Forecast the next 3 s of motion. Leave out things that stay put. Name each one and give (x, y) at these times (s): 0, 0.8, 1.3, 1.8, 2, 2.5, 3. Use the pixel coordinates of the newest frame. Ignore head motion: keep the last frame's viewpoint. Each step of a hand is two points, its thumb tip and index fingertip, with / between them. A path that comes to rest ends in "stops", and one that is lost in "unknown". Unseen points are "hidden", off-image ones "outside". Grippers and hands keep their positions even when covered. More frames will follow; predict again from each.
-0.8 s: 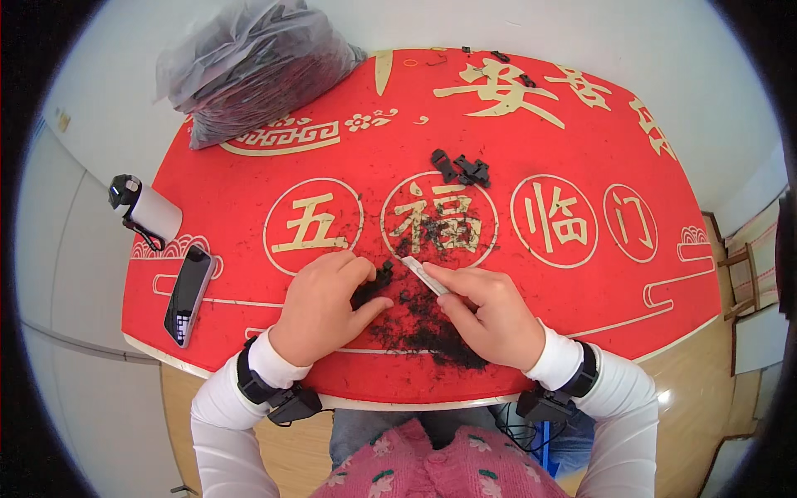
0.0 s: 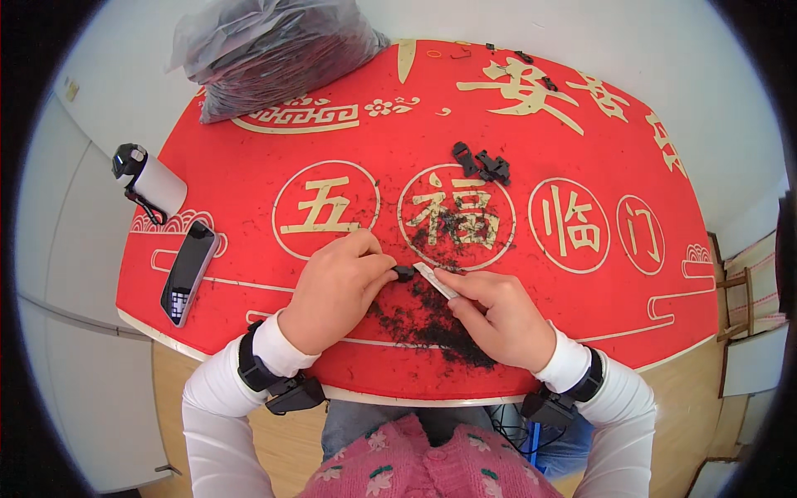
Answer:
silver utility knife: (437, 283) (435, 288) (441, 275) (434, 284) (431, 287) (453, 294) (450, 258)
right hand: (456, 302)/(436, 268) (453, 307)/(431, 275) (456, 299)/(436, 262) (452, 303)/(432, 268) (450, 307)/(428, 270) (455, 288)/(430, 263) (456, 288)/(441, 242)

